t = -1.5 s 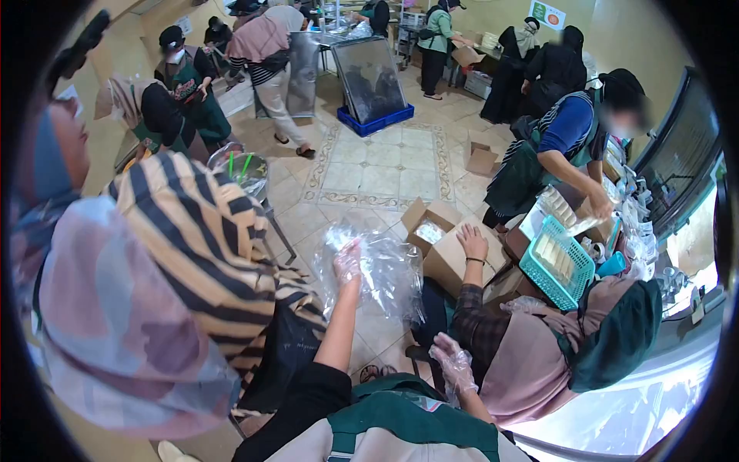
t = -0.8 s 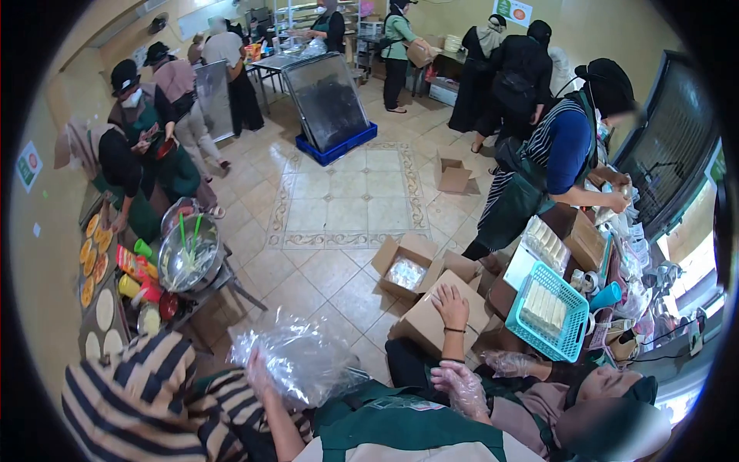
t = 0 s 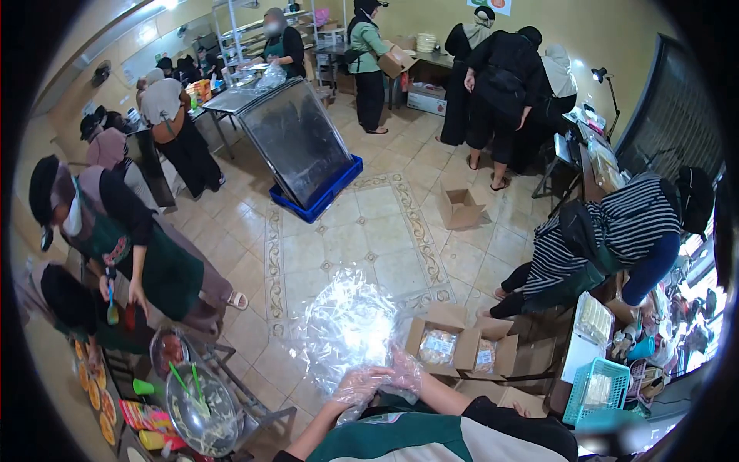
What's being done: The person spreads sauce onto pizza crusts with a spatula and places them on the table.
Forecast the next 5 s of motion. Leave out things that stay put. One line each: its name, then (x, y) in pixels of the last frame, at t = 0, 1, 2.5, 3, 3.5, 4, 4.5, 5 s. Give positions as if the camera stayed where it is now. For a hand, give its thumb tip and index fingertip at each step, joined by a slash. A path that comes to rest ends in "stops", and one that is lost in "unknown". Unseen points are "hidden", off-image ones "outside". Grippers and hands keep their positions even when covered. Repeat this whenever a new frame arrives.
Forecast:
bundle of clear plastic bags: (349, 329) (399, 143) (412, 45) (403, 48) hidden hidden hidden hidden
left hand: (384, 381)/(389, 374) (358, 155)/(361, 150) (376, 70)/(381, 78) (371, 88)/(376, 93) (376, 93)/(378, 102) (377, 125)/(377, 132) (422, 186)/(417, 191) (401, 220)/(398, 229)
right hand: (386, 341)/(371, 351) (403, 149)/(403, 154) (410, 51)/(412, 47) (412, 55)/(417, 56) (420, 72)/(421, 73) (369, 102)/(363, 103) (352, 163)/(350, 165) (313, 248)/(310, 252)

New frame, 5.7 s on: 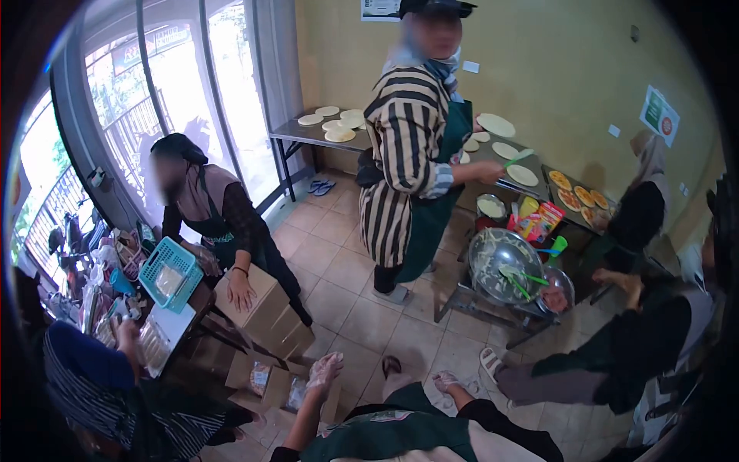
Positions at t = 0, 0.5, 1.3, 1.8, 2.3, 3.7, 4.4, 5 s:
left hand: (334, 356)/(337, 354) (321, 279)/(325, 279) (335, 186)/(336, 191) (291, 177)/(292, 182) (284, 168)/(285, 173) (369, 119)/(373, 126) (367, 123)/(373, 129) (382, 120)/(390, 117)
right hand: (432, 380)/(430, 378) (343, 265)/(341, 262) (341, 178)/(336, 177) (319, 147)/(319, 146) (313, 135)/(314, 138) (396, 105)/(400, 107) (398, 90)/(401, 92) (382, 99)/(384, 99)

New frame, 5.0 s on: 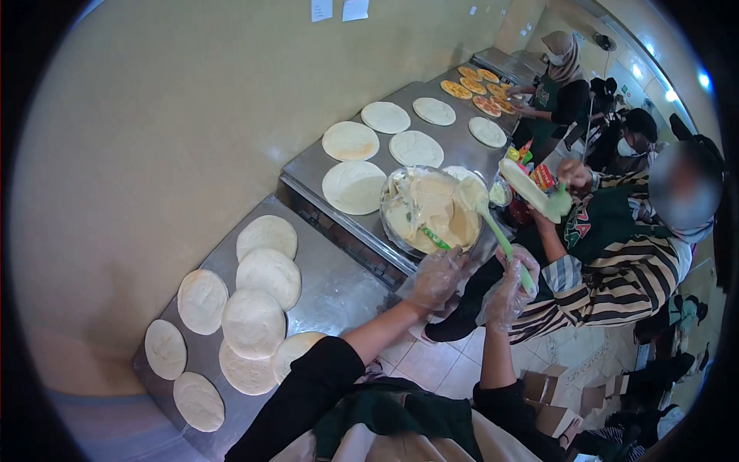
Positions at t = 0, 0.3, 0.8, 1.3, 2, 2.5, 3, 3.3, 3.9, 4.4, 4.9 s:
pale green spatula with white blade: (499, 233) (489, 243) (475, 245) (451, 224) (422, 227) (434, 235) (458, 216) (462, 218) (440, 220) (287, 317) (221, 382)
bright green-handled spatula: (431, 234) (431, 229) (412, 199) (390, 184) stops
pizza crust with browned edge: (300, 356) (300, 356) (300, 356) (300, 356) (300, 356) (300, 356) (300, 356) (315, 364) (308, 326) hidden hidden
left hand: (458, 277)/(467, 256) (449, 264)/(454, 255) (386, 207)/(391, 199) (380, 211)/(366, 211) (380, 203)/(391, 208) (377, 202)/(388, 212) (298, 341)/(286, 343) (303, 388)/(281, 393) (274, 350)/(283, 324) unknown
right hand: (516, 260)/(515, 255) (511, 260)/(509, 254) (501, 273)/(500, 259) (483, 242)/(477, 230) (454, 245)/(451, 239) (454, 252)/(453, 250) (469, 247)/(466, 243) (467, 249)/(466, 242) (456, 253)/(447, 239) (352, 336)/(332, 323) (283, 376)/(257, 374)

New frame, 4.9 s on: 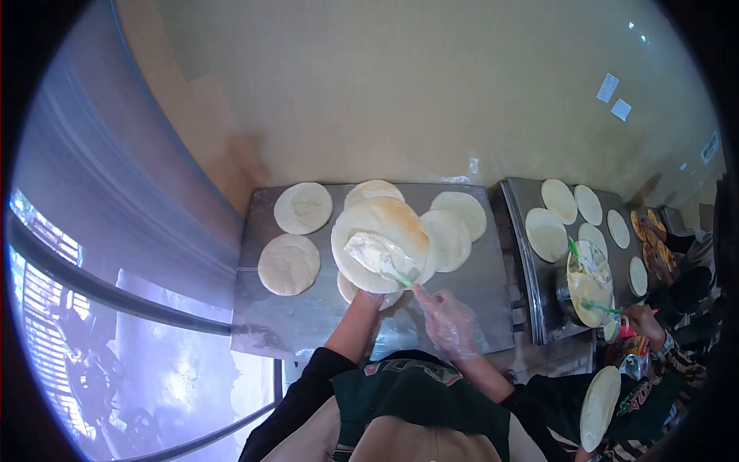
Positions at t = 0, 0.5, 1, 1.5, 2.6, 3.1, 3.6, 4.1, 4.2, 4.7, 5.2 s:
pale green spatula with white blade: (390, 269) (372, 249) (377, 240) (375, 255) (386, 275) (401, 245) (392, 246) (420, 220) (417, 231) (418, 269) (407, 282)
pizza crust with browned edge: hidden hidden hidden hidden (303, 243) (278, 247) hidden hidden hidden hidden hidden
right hand: (432, 307)/(420, 289) (410, 293)/(398, 274) (399, 278)/(395, 260) (415, 291)/(396, 271) (432, 304)/(410, 285) (431, 283)/(424, 263) (427, 270)/(420, 256) (448, 262)/(443, 244) (439, 276)/(436, 257) (439, 300)/(435, 287) (449, 310)/(436, 295)

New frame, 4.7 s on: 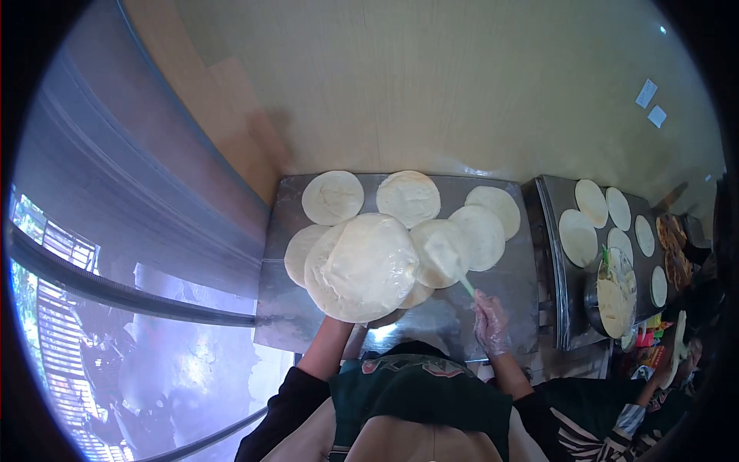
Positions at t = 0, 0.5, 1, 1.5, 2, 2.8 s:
pale green spatula with white blade: (457, 273) (445, 285) (448, 243) (462, 275) (452, 278) (448, 234)
right hand: (476, 305)/(474, 293) (484, 316)/(474, 301) (483, 278)/(477, 265) (473, 310)/(475, 297) (474, 310)/(474, 296) (480, 271)/(474, 254)

